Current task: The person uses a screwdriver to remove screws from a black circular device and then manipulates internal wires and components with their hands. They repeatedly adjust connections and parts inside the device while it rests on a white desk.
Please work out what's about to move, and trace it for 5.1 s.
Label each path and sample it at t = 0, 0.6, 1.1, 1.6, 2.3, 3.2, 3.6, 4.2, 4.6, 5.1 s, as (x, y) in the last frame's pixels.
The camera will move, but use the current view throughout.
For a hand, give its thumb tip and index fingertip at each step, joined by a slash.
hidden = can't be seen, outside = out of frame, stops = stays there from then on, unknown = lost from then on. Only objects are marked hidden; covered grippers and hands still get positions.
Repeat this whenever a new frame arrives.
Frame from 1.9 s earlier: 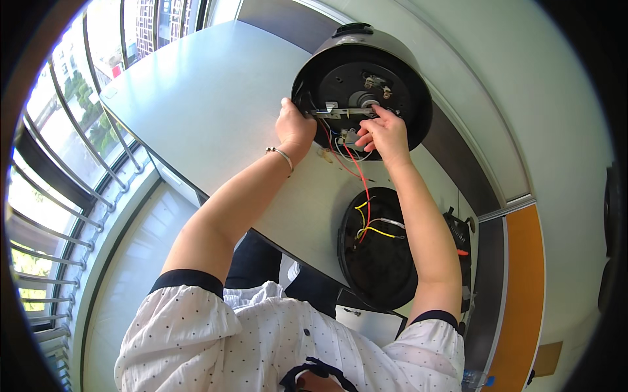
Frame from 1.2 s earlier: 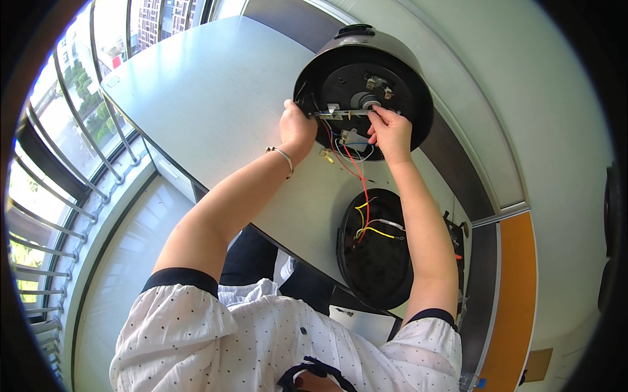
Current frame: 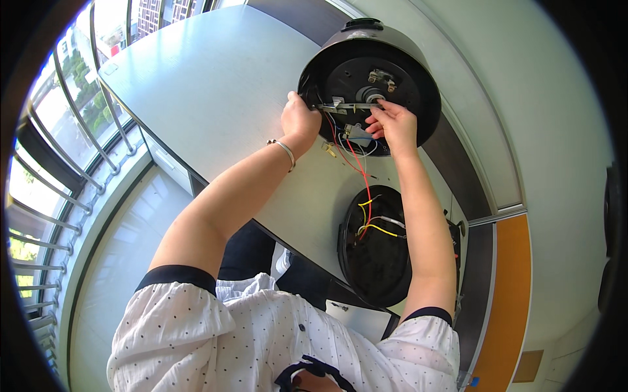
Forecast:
left hand: (309, 110)/(298, 103) (311, 108)/(298, 102) (311, 114)/(300, 104) (312, 107)/(301, 101) (311, 106)/(300, 101) (311, 106)/(299, 101) (309, 108)/(298, 103) (310, 111)/(299, 102) (299, 114)/(286, 92) (306, 113)/(321, 106)
right hand: (373, 109)/(374, 101) (377, 112)/(378, 107) (377, 106)/(377, 108) (378, 112)/(378, 113) (377, 117)/(380, 108) (368, 128)/(379, 104) (367, 126)/(377, 105) (369, 126)/(377, 104) (362, 126)/(373, 100) (362, 127)/(369, 99)

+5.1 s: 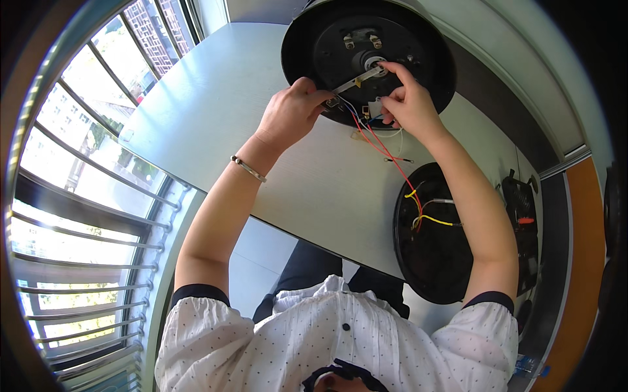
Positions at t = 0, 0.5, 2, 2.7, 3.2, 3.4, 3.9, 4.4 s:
black round rice cooker body: (368, 59) (365, 55) (358, 54) (359, 54) (347, 55) (351, 55) (351, 55) (357, 53)
left hand: (320, 108)/(331, 96) (333, 104)/(329, 96) (329, 96)/(329, 96) (330, 94)/(330, 97) (327, 96)/(327, 98) stops
right hand: (384, 102)/(380, 68) (384, 99)/(379, 65) (377, 87)/(375, 61) (378, 76)/(378, 60) (396, 48)/(391, 28) (411, 24)/(405, 1) (429, 28)/(418, 4) (381, 88)/(378, 68)

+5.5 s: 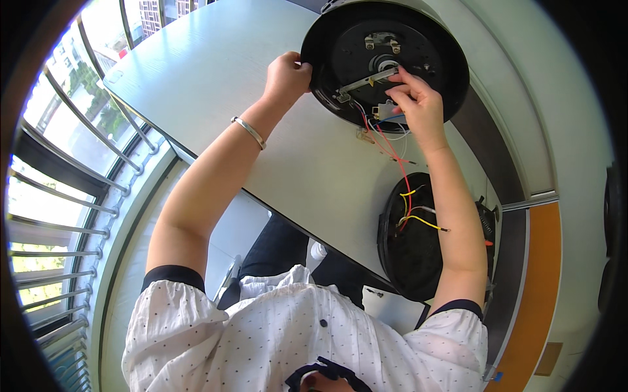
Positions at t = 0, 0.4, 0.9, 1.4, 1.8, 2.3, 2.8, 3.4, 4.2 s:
black round rice cooker body: (385, 62) (389, 69) (391, 73) (393, 70) (392, 72) stops
silver metal switch lever: (366, 80) (373, 92) (371, 94) (373, 95) (371, 94) stops
left hand: (307, 64)/(308, 64) (310, 84)/(309, 81) (309, 93)/(297, 81) (337, 112)/(330, 109) (346, 103)/(343, 107) (350, 103)/(341, 102) (346, 99)/(339, 92) (342, 93)/(337, 90) (346, 98)/(337, 103)
right hand: (393, 90)/(393, 68) (400, 98)/(397, 78) (403, 100)/(399, 81) (404, 101)/(400, 80) (403, 106)/(401, 80) (403, 107)/(401, 80) (403, 106)/(403, 79) (406, 108)/(404, 82) (408, 108)/(406, 85)

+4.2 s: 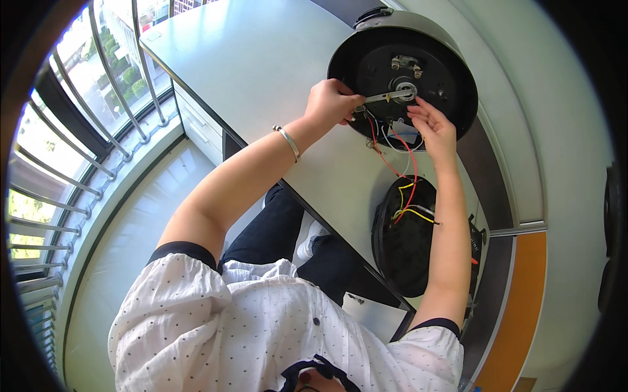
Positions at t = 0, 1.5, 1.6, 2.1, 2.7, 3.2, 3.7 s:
left hand: (361, 100)/(352, 103) (361, 100)/(337, 90) (360, 100)/(337, 89) (358, 101)/(338, 91) (355, 99)/(338, 90) (354, 103)/(343, 94) (354, 104)/(347, 99)
right hand: (414, 118)/(415, 98) (414, 119)/(415, 103) (414, 119)/(415, 101) (419, 127)/(421, 108) (463, 124)/(476, 107) (464, 152)/(482, 132) (341, 243)/(347, 227)

